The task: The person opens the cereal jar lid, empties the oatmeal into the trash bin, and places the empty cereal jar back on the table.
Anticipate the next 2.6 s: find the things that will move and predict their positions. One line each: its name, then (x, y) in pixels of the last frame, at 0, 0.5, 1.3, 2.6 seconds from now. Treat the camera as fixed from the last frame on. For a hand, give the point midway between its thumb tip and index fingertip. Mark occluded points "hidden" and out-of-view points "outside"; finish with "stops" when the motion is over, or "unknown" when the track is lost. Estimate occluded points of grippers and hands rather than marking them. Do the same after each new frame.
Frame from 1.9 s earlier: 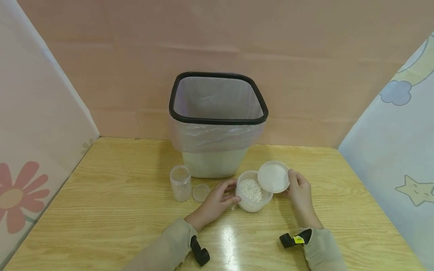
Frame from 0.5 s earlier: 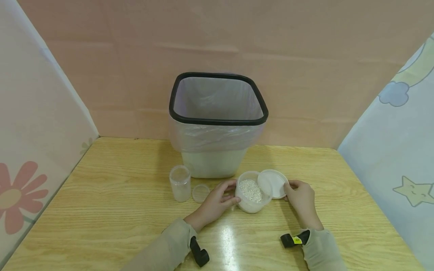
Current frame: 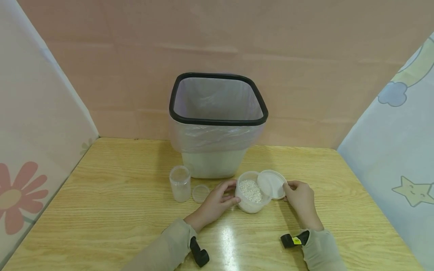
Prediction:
right hand: (291, 187) (292, 180) (275, 183) (272, 177)

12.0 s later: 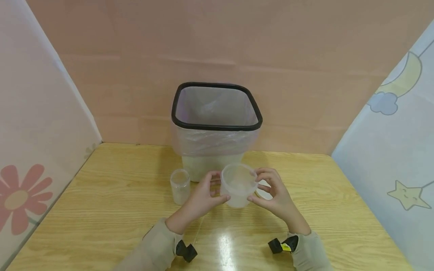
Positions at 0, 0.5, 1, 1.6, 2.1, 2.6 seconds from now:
left hand: (229, 186) (230, 192) (229, 195) (229, 197) (227, 192) (228, 189)

